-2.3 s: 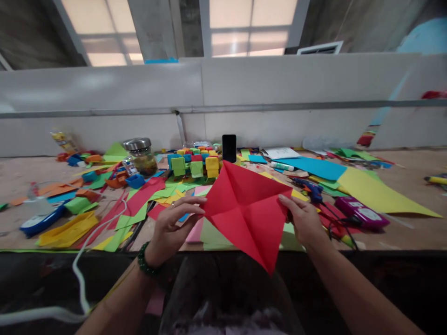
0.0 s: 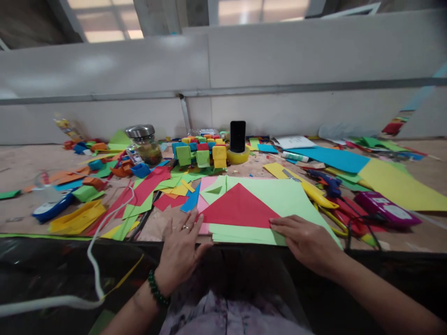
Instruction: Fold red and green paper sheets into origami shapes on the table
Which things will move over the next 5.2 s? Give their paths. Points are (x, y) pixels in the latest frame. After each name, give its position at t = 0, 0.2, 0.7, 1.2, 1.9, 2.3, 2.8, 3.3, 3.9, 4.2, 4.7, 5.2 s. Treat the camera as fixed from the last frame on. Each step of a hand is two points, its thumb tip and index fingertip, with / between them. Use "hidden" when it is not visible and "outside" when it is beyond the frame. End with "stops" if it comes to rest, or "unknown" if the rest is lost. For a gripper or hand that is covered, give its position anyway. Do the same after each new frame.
red square paper sheet: (239, 209) (237, 206) (229, 199) (239, 219) (249, 214) (249, 212) (247, 209) (253, 217) stops
left hand: (209, 236)/(203, 214) (211, 221)/(201, 203) (217, 218)/(211, 188) unknown
right hand: (285, 229)/(269, 226) (258, 213)/(259, 193) (259, 185)/(253, 185) (284, 207)/(272, 203) (282, 226)/(278, 226) (268, 208)/(273, 196) (272, 202)/(272, 204) (281, 204)/(279, 207) (290, 203)/(284, 209) (290, 203)/(286, 211) (279, 202)/(297, 216) (271, 205)/(275, 214)

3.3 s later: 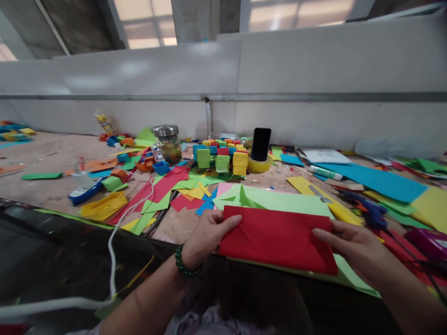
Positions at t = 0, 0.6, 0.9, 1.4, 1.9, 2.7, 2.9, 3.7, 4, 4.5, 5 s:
red square paper sheet: (276, 238) (275, 241) (274, 243) (274, 242) (270, 237) (268, 240) (271, 240) (274, 240) (274, 242) (264, 226) (263, 233)
left hand: (246, 216)/(245, 225) (248, 220)/(235, 237) (245, 223)/(236, 235) (243, 219)/(232, 226) (240, 220)/(228, 227) (240, 222)/(246, 214) (252, 236)/(250, 234) (258, 241)/(260, 233) (258, 241)/(260, 232) (300, 320)/(280, 239) (243, 266)/(230, 243)
right hand: (312, 229)/(307, 231) (325, 231)/(314, 235) (326, 231)/(317, 238) (309, 226)/(330, 246) (297, 227)/(299, 236) (293, 228)/(295, 237) (292, 229)/(296, 240) (288, 277)/(277, 252) (356, 289)/(344, 291) (292, 258)/(281, 237) (301, 256)/(280, 236)

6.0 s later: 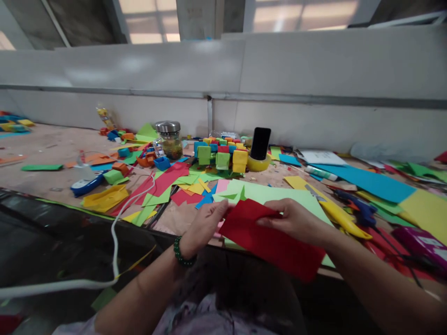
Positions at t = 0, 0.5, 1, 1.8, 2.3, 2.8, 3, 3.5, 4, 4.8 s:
red square paper sheet: (270, 238) (269, 239) (269, 235) (252, 219) (263, 225) (261, 224) (260, 226) (263, 222) (263, 223) (270, 226)
left hand: (231, 202)/(236, 210) (242, 212)/(239, 223) (260, 275)/(254, 225) (259, 291)/(252, 225) (254, 287)/(251, 227) (233, 276)/(229, 225) (241, 267)/(231, 223) (257, 282)/(249, 230) (245, 267)/(234, 224) (245, 266)/(238, 226)
right hand: (257, 218)/(263, 225) (249, 213)/(261, 220) (244, 211)/(255, 216) (255, 220)/(251, 215) (278, 258)/(271, 241) (308, 267)/(295, 247) (307, 264)/(295, 251) (262, 257)/(262, 241) (284, 257)/(278, 244) (284, 216)/(295, 222)

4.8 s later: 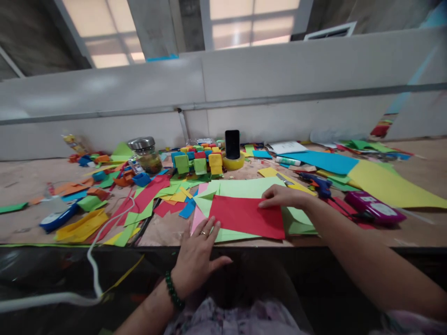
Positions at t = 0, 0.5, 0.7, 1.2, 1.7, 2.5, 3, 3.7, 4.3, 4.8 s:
red square paper sheet: (247, 216) (263, 210) (268, 212) (242, 224) (243, 231) (239, 213) (240, 215) (236, 202) (243, 204) (244, 205)
left hand: (230, 258)/(220, 224) (273, 244)/(269, 206) (254, 234)/(258, 231) (206, 237)/(214, 239) (212, 237)/(208, 236) (209, 219)/(203, 224) (211, 214)/(203, 207) (212, 202)/(211, 200) (212, 194)/(212, 194) (209, 191)/(208, 193)
right hand: (256, 204)/(267, 207) (273, 233)/(310, 241) (284, 224)/(319, 243) (278, 258)/(264, 214) (270, 235)/(252, 224) (253, 203)/(264, 199) (256, 209)/(263, 212) (257, 197)/(256, 194) (266, 197)/(268, 189) (268, 192)/(272, 190)

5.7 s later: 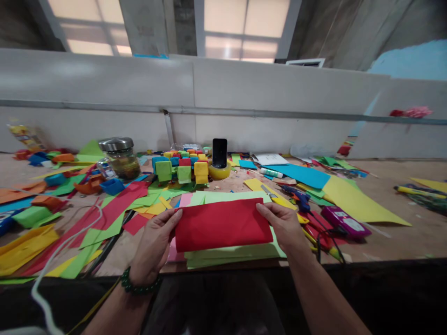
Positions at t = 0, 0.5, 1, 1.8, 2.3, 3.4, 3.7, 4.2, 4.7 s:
red square paper sheet: (223, 224) (222, 237) (224, 236) (229, 232) (226, 237) (219, 233) (221, 230) (217, 234) (230, 244)
left hand: (187, 212)/(184, 210) (185, 225)/(188, 211) (203, 240)/(212, 235) (213, 248)/(209, 237) (212, 247)/(212, 235) (196, 279)/(192, 244) (224, 293)/(217, 245) (198, 276)/(194, 250) (195, 256)/(196, 253)
right hand: (256, 206)/(256, 213) (242, 217)/(249, 228) (241, 218)/(248, 229) (220, 272)/(218, 251) (285, 261)/(282, 261) (241, 256)/(235, 241) (234, 260)/(225, 247) (236, 236)/(233, 224) (235, 233)/(234, 215)

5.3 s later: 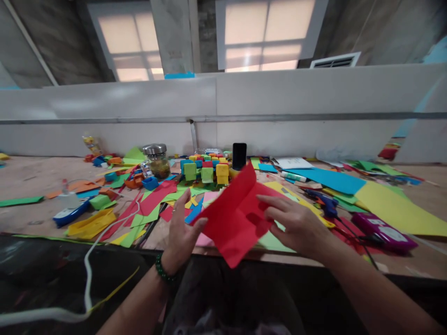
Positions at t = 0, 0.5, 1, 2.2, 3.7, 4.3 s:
red square paper sheet: (239, 216) (244, 214) (280, 217) (255, 220) stops
left hand: (205, 215)/(193, 192) (226, 216)/(225, 212) (226, 207)/(222, 190) (249, 259)/(245, 234) (248, 261)/(251, 245) (262, 267)/(255, 250)
right hand: (270, 216)/(263, 220) (283, 219)/(270, 218) (309, 217)/(297, 212) (286, 264)/(263, 242) (265, 227)/(279, 235) (269, 228)/(270, 223)

